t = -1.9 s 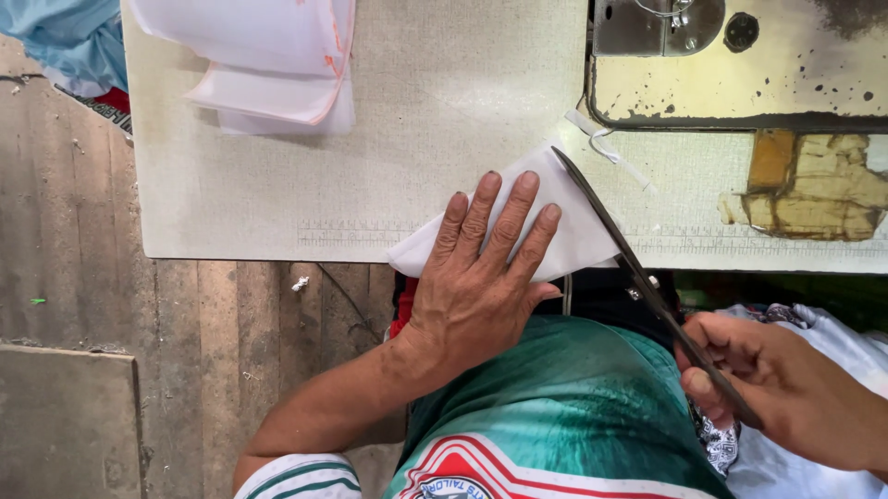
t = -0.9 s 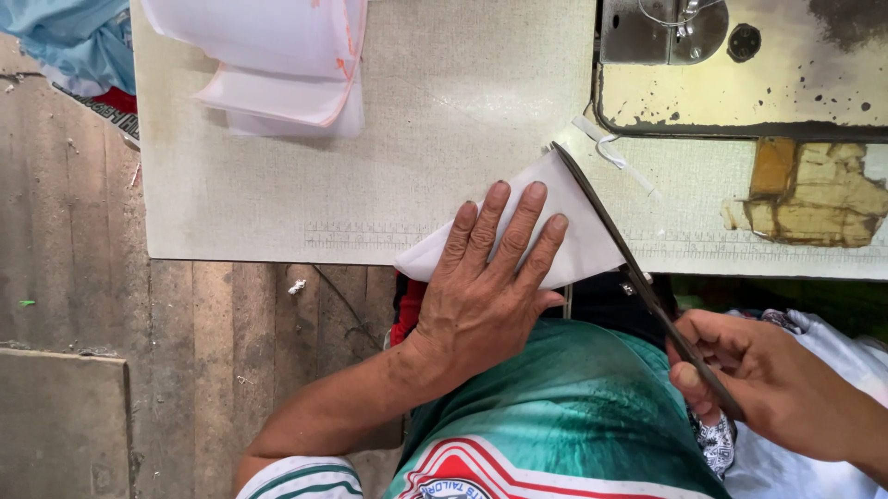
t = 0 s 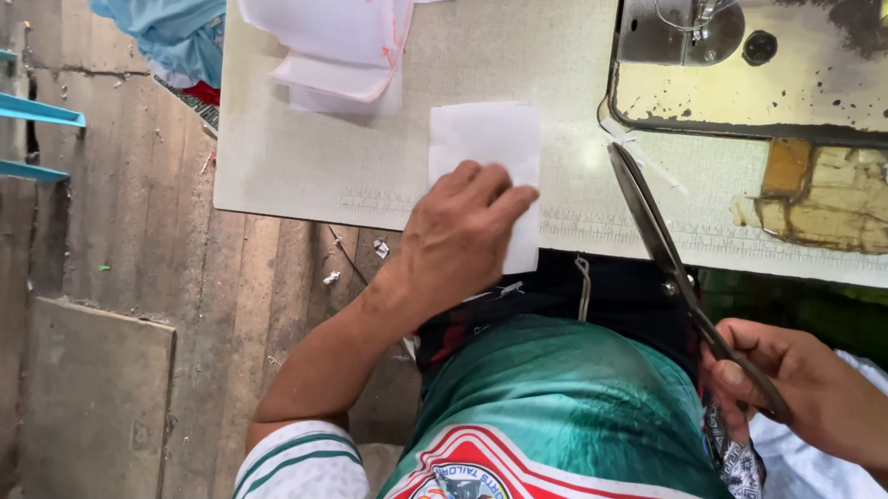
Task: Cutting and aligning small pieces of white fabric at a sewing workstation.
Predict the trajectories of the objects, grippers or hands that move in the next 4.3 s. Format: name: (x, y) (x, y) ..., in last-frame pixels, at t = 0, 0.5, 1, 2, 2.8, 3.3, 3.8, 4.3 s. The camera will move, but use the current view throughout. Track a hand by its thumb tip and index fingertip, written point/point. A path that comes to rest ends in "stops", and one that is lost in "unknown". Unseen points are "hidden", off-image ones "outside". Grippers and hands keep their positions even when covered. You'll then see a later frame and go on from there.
large dark metal scissors: (681, 283) (693, 328) (658, 327) (654, 320) (646, 312) (645, 307) (633, 293) (632, 291)
small white fabric piece: (484, 187) (494, 154) (496, 156) (502, 176) (505, 191) (505, 194) stops
left hand: (496, 211)/(524, 196) (527, 167)/(513, 111) (527, 180)/(516, 120) (536, 198)/(516, 139) (542, 214)/(519, 154) (541, 218)/(519, 158) (543, 219)/(521, 165) (541, 223)/(520, 168)
right hand: (712, 372)/(716, 383) (775, 401)/(719, 414) (695, 403)/(686, 409) (675, 410)/(687, 413) (668, 402)/(685, 407) (668, 400)/(688, 406) (650, 385)/(673, 390) (648, 380)/(672, 387)

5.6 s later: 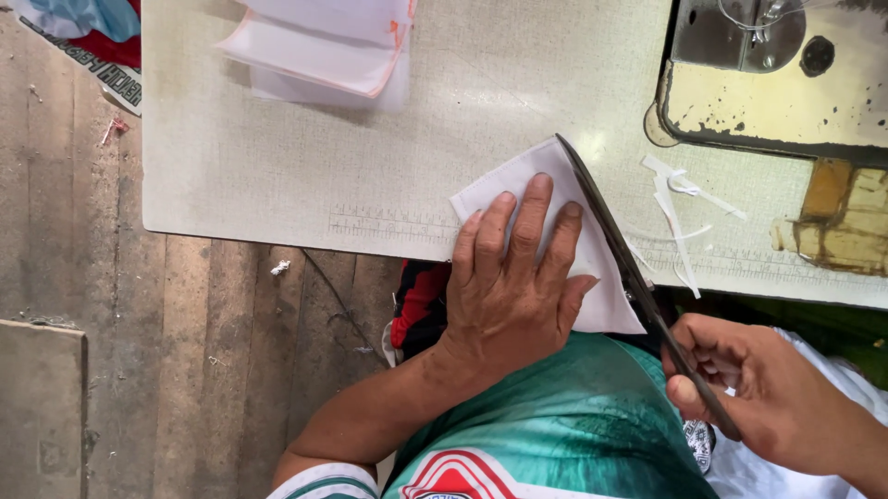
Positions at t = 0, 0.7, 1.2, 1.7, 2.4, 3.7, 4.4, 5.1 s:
large dark metal scissors: (642, 291) (649, 280) (724, 288) (682, 316) (663, 339) (655, 321) (643, 316) (638, 309)
small white fabric piece: (549, 241) (554, 245) (462, 165) (481, 188) (492, 165) (503, 183) (507, 197) (508, 201)
left hand: (596, 278)/(574, 206) (595, 281)/(572, 208) (519, 206)/(521, 188) (527, 190)/(517, 140) (550, 201)/(518, 107) (570, 225)/(528, 131) (576, 236)/(533, 140) (579, 243)/(533, 148)
right hand: (660, 385)/(684, 392) (671, 374)/(682, 383) (775, 402)/(742, 392) (735, 407)/(719, 408) (736, 414)/(699, 420) (682, 418)/(686, 411) (670, 412)/(684, 412) (661, 406)/(686, 413)

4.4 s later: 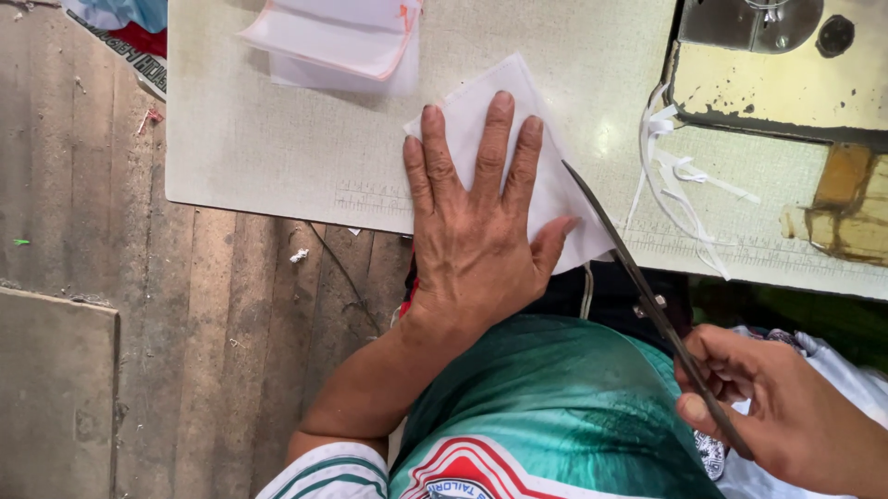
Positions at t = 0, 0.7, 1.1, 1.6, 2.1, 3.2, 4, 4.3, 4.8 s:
large dark metal scissors: (649, 304) (643, 296) (639, 289) (638, 293) (641, 283) (637, 269) stops
small white fabric piece: (509, 175) (510, 179) (515, 189) (515, 190) (524, 199) (529, 215) stops
left hand: (578, 216)/(534, 117) (581, 222)/(535, 125) (587, 232)/(535, 134) (589, 236)/(534, 137) (567, 234)/(535, 148) (571, 256)/(543, 168) stops
right hand: (672, 400)/(687, 401) (662, 392)/(688, 401) (653, 383)/(683, 395) (659, 396)/(685, 400) (666, 384)/(685, 388) (645, 359)/(666, 374) stops

